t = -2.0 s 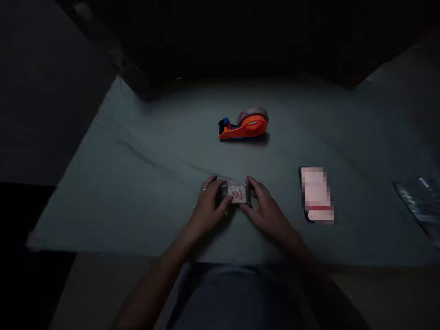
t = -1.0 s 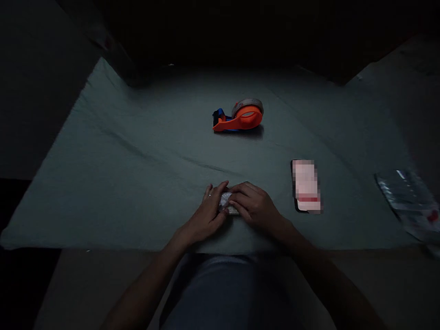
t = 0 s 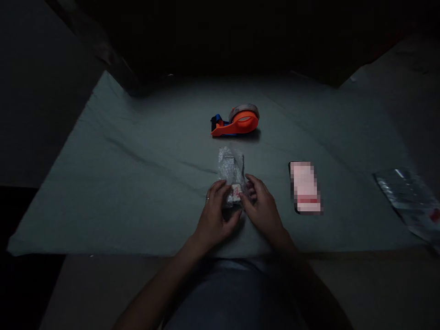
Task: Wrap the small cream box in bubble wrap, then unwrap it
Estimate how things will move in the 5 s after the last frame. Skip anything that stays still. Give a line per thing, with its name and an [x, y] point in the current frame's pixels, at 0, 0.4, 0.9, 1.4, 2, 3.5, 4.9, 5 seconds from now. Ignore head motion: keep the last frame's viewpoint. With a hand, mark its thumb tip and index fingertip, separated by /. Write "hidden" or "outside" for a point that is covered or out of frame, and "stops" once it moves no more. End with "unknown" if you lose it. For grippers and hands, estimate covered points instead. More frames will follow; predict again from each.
clear bubble wrap sheet: [232, 177] [238, 191] [233, 184] [233, 181] [232, 190] [233, 187] [238, 178] [237, 179]
left hand: [238, 208]/[233, 186] [208, 193]/[205, 181] [213, 179]/[220, 167] [213, 175]/[211, 161] [216, 238]/[229, 226] [247, 238]/[257, 224] [229, 194]/[226, 199] [228, 194]/[225, 199]
right hand: [242, 193]/[243, 176] [263, 195]/[265, 180] [259, 184]/[247, 169] [255, 182]/[257, 166] [256, 211]/[252, 213] [240, 205]/[234, 200] [248, 197]/[249, 202] [250, 196]/[249, 201]

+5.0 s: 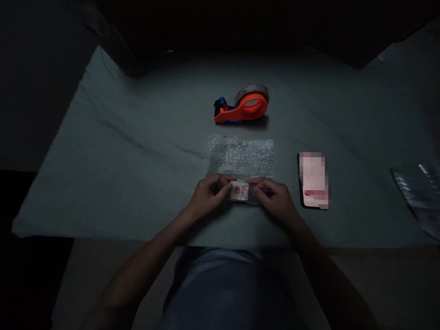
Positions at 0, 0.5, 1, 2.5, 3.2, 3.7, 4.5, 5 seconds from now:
left hand: [231, 185]/[227, 191] [229, 186]/[224, 191] [231, 183]/[227, 187] [236, 183]/[235, 178] [232, 193]/[237, 187] [237, 197]/[244, 190] [239, 199]/[245, 191] [240, 200]/[244, 193]
right hand: [254, 189]/[253, 194] [254, 189]/[256, 195] [239, 204]/[233, 192] [240, 205]/[233, 193] [242, 207]/[236, 194] [271, 198]/[281, 184] [265, 192]/[268, 192] [248, 195]/[246, 181]

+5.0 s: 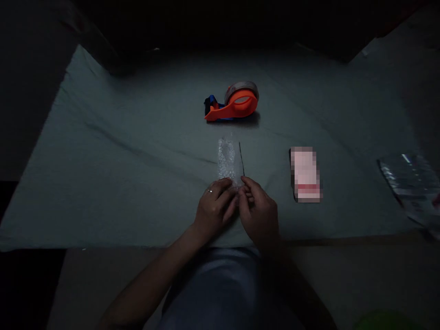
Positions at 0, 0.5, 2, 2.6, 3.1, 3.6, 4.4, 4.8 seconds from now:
small cream box with red logo: [234, 191] [234, 195] [234, 195] [232, 190] [228, 178] [234, 200] [232, 196] [230, 181]
clear bubble wrap sheet: [231, 168] [230, 169] [232, 169] [232, 173] [227, 164] [231, 183] [230, 183] [229, 176]
left hand: [235, 198]/[238, 191] [226, 197]/[237, 188] [230, 176]/[230, 172] [228, 168]/[231, 169] [223, 162]/[224, 169] [225, 172]/[214, 167] [222, 169]/[218, 172] [226, 165]/[218, 167]
right hand: [242, 193]/[240, 179] [243, 209]/[230, 196] [240, 207]/[231, 205] [241, 201]/[229, 199] [228, 172]/[225, 168] [241, 202]/[227, 189] [234, 207]/[229, 185] [228, 186]/[234, 167]

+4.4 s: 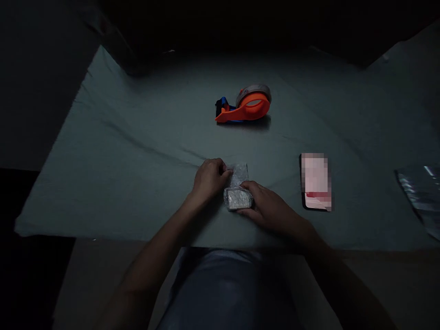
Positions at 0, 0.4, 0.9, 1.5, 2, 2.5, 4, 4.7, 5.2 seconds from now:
small cream box with red logo: [239, 199] [237, 183] [238, 180] [236, 185] [232, 183] [237, 182] stops
clear bubble wrap sheet: [237, 186] [237, 179] [238, 176] [236, 184] [232, 182] [237, 181] stops
left hand: [230, 171]/[225, 174] [234, 167]/[225, 169] [240, 190]/[238, 163] [235, 188]/[238, 172] [233, 178]/[237, 171] [230, 174]/[234, 166] [232, 177]/[234, 170] [232, 175]/[237, 167] [232, 177]/[235, 167]
right hand: [240, 210]/[236, 188] [235, 189]/[242, 169] [240, 189]/[249, 160] [240, 175]/[237, 179] [237, 188]/[231, 186] [242, 202]/[244, 177] [243, 173]/[243, 176] [245, 176]/[241, 174] [244, 169]/[241, 170]

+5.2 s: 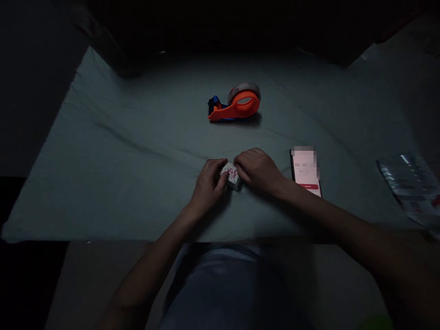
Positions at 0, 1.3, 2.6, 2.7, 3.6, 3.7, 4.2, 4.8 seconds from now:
small cream box with red logo: [231, 175] [232, 197] [232, 197] [232, 197] [286, 193] [285, 194] [245, 193] [233, 193]
clear bubble wrap sheet: [231, 175] [232, 181] [231, 192] [231, 192] [232, 184] [229, 186] [227, 188] [231, 187]
left hand: [226, 172]/[229, 162] [205, 187]/[211, 185] [210, 225]/[206, 224] [214, 221]/[213, 210] [228, 231]/[244, 218] [232, 231]/[245, 218] [240, 236]/[254, 221] [228, 245]/[235, 218]
right hand: [237, 164]/[235, 166] [258, 187]/[256, 184] [254, 228]/[257, 233] [255, 227]/[258, 234] [288, 203]/[294, 187] [287, 203]/[294, 186] [253, 201]/[248, 194] [245, 233]/[244, 215]

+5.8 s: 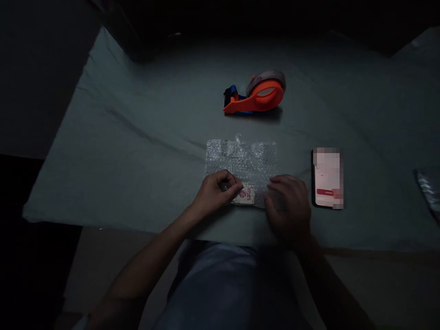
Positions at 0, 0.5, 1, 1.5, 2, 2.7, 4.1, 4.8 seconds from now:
clear bubble wrap sheet: [241, 172] [245, 173] [245, 175] [259, 174] [255, 173] [256, 173] [245, 176] [241, 177]
left hand: [242, 184]/[235, 188] [222, 188]/[213, 193] [219, 188]/[210, 193] [244, 181]/[246, 176] [243, 205]/[247, 204] [250, 210]/[252, 209] [238, 204]/[248, 201] [242, 193]/[243, 195]
right hand: [266, 193]/[264, 190] [249, 205]/[237, 196] [245, 204]/[234, 196] [255, 214]/[244, 206] [258, 213]/[249, 201] [270, 198]/[277, 185] [256, 211]/[248, 202] [254, 212]/[242, 203]

